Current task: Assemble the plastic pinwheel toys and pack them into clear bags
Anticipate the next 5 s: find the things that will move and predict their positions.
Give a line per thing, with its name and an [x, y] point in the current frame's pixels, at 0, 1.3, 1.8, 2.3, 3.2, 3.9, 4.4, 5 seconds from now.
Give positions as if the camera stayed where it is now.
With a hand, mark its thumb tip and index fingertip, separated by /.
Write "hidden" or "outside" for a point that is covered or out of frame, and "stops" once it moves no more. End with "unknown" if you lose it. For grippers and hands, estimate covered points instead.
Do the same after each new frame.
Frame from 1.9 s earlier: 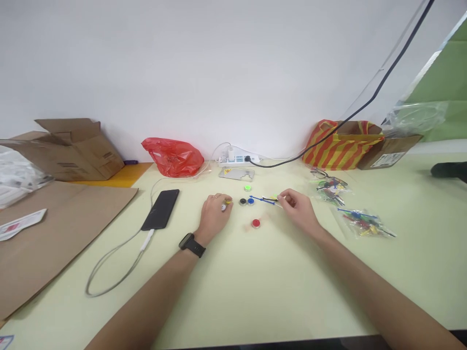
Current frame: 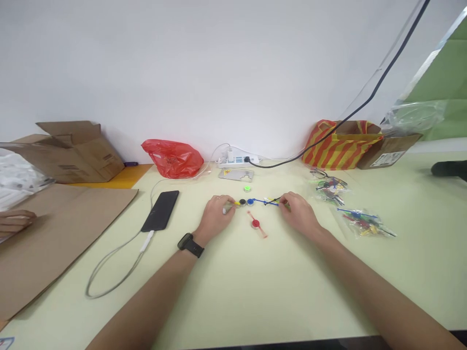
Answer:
yellow round spinner base: [236, 203] [230, 200] [243, 205] [249, 211] [252, 213] [253, 216] [256, 215] [255, 209]
yellow arrow stick: [273, 199] [280, 198] [269, 202] [258, 206] [249, 216] [250, 221] [254, 219] [256, 214]
left hand: [233, 208]/[236, 205] [234, 201]/[234, 198] [251, 209]/[249, 201] [257, 216]/[255, 208] [259, 218]/[258, 212] [253, 212]/[256, 211] [255, 215]/[254, 210] [255, 212]/[251, 207]
right hand: [285, 206]/[282, 207] [280, 199]/[278, 199] [268, 208]/[266, 200] [262, 212]/[262, 211] [263, 218]/[259, 217] [263, 213]/[258, 214] [278, 201]/[274, 182] [297, 187]/[293, 219]

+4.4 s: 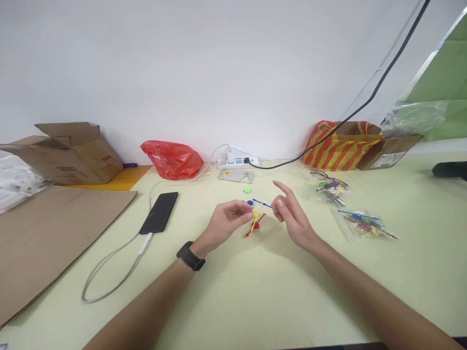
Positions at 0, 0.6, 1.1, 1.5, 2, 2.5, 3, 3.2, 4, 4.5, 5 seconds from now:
yellow round spinner base: [255, 217] [254, 211] [255, 213] [250, 207] [247, 206] [244, 206] [244, 220] [246, 223] [257, 236] stops
yellow arrow stick: [253, 222] [255, 216] [256, 215] [250, 209] [249, 210] [243, 211] [244, 221] [245, 224] [255, 239] stops
blue round spinner base: [250, 203] [250, 203] [250, 203] [250, 203] [250, 203] [250, 203] [250, 203] [250, 203] [249, 212] [249, 217] [251, 219]
red arrow spinner: [256, 226] [256, 226] [256, 226] [256, 226] [256, 226] [256, 226] [257, 227] [263, 234] [266, 241] stops
left hand: [254, 217]/[253, 212] [255, 214]/[250, 209] [258, 217]/[252, 216] [250, 211]/[246, 210] [247, 205]/[244, 205] [243, 202]/[243, 203] [260, 229]/[258, 215] [270, 253]/[279, 234] [256, 227]/[261, 211] [252, 222]/[257, 216] [260, 225]/[258, 219]
right hand: [278, 203]/[273, 184] [296, 189]/[293, 221] [293, 190]/[290, 223] [291, 190]/[291, 223] [275, 198]/[273, 214] [268, 208]/[270, 216] [275, 203]/[274, 205] [271, 211]/[265, 206] [270, 214]/[268, 215] [267, 210]/[267, 213] [269, 205]/[266, 206]

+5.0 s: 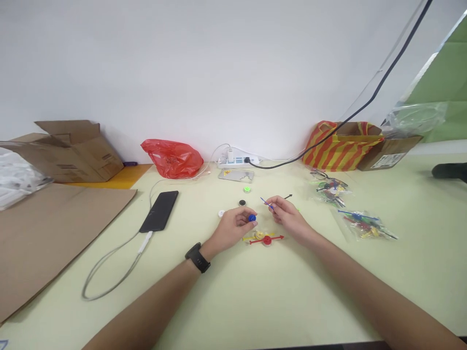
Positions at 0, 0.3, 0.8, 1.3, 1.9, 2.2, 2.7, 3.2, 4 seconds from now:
blue round spinner base: [252, 218] [252, 215] [254, 217] [255, 218] [254, 218] [251, 213] [254, 209] [250, 205] [241, 197]
blue arrow stick: [269, 205] [265, 205] [252, 218] [253, 215] [251, 216] [250, 213] [252, 209] [252, 204] [241, 198]
left hand: [260, 224]/[258, 218] [258, 220]/[257, 214] [260, 224]/[261, 216] [259, 220]/[261, 218] [258, 218]/[258, 216] [257, 217]/[255, 213] [243, 205]/[253, 206] [250, 208]/[250, 202] [241, 199]/[244, 196]
right hand: [269, 204]/[266, 205] [267, 207]/[267, 210] [259, 215]/[256, 213] [261, 217]/[257, 219] [263, 218]/[254, 220] [261, 218]/[254, 218] [262, 211]/[258, 210] [275, 196]/[267, 197] [279, 200]/[281, 207]

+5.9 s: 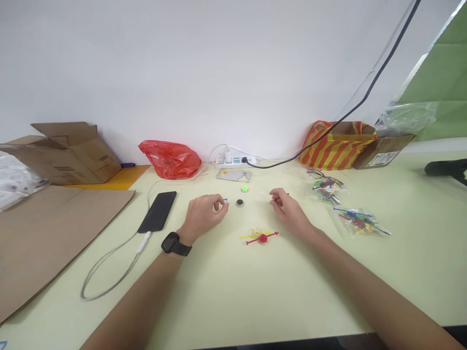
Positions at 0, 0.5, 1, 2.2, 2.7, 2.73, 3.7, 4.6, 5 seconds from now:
blue arrow stick: [223, 200] [212, 199] stops
white round spinner base: [227, 212] [236, 212] [248, 218] [251, 220] [249, 219] [249, 219] [246, 218] [241, 204] [230, 196]
white arrow stick: [266, 200] [263, 201] [256, 207] [247, 213] [239, 214] [238, 214] [247, 220] [241, 206] [227, 200]
left hand: [227, 205]/[223, 207] [240, 217]/[242, 213] [256, 223]/[253, 216] [255, 221]/[258, 217] [250, 216]/[252, 217] [250, 217]/[252, 216] [249, 215]/[253, 209] [239, 202]/[242, 202] [230, 197]/[231, 195]
right hand: [275, 203]/[271, 198] [271, 204]/[265, 198] [263, 207]/[261, 210] [262, 217]/[253, 209] [257, 223]/[244, 214] [257, 223]/[244, 214] [261, 210]/[254, 210] [279, 194]/[280, 203] [289, 204]/[288, 207]

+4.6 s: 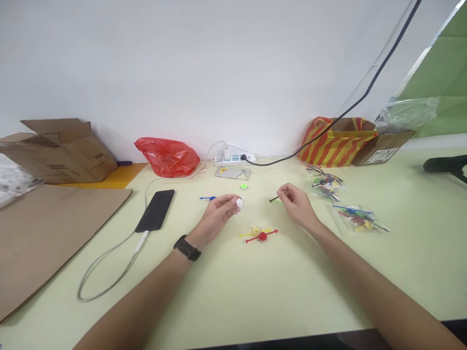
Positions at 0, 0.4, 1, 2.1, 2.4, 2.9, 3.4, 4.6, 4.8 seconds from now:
white round spinner base: [239, 202] [228, 194] [228, 193] [244, 216] [242, 215] [240, 218] stops
white arrow stick: [239, 204] [225, 198] [223, 196] [247, 217] [242, 216] stops
green arrow stick: [279, 202] [279, 202] [271, 203] [259, 201] [261, 213] [262, 201] [261, 203] [246, 191] [246, 190]
left hand: [237, 200]/[240, 200] [228, 195]/[230, 193] [227, 193]/[229, 193] [253, 220]/[249, 216] [250, 217]/[247, 217] [243, 220]/[244, 220] stops
right hand: [278, 192]/[279, 200] [288, 202]/[287, 204] [282, 208]/[280, 210] [274, 207]/[258, 203] [273, 208]/[260, 205] [268, 203]/[263, 202] [269, 203]/[262, 202] [258, 195]/[253, 198] [258, 195]/[253, 197]

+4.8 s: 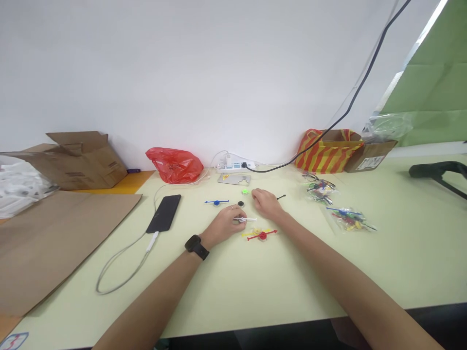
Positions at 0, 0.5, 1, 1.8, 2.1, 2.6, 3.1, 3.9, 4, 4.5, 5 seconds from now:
white round spinner base: [242, 221] [228, 217] [224, 213] [219, 207] stops
white arrow stick: [245, 219] [232, 216] [227, 212] [218, 206] stops
green round spinner base: [245, 192] [245, 192] [245, 192] [245, 192] [245, 192] [248, 202] [251, 213] [246, 207] [247, 208] stops
green arrow stick: [249, 192] [249, 192] hidden hidden hidden hidden [252, 210] [248, 209] [246, 212] [247, 216] [249, 215]
left hand: [244, 224]/[247, 223] [232, 218]/[233, 219] [227, 209]/[233, 209] [244, 219]/[247, 219] [246, 220]/[249, 222] [245, 220]/[247, 222] [256, 217]/[249, 213] [254, 219]/[250, 211] [255, 219]/[252, 211] [256, 218]/[257, 213] [253, 218]/[254, 215]
right hand: [258, 199]/[254, 202] [260, 199]/[255, 201] [266, 195]/[263, 201] [250, 203]/[245, 194] [242, 199]/[238, 189] [234, 192]/[234, 196] [254, 212]/[252, 216] [257, 212]/[253, 212] [256, 215]/[250, 215] [256, 217]/[252, 214] [257, 215]/[255, 216]

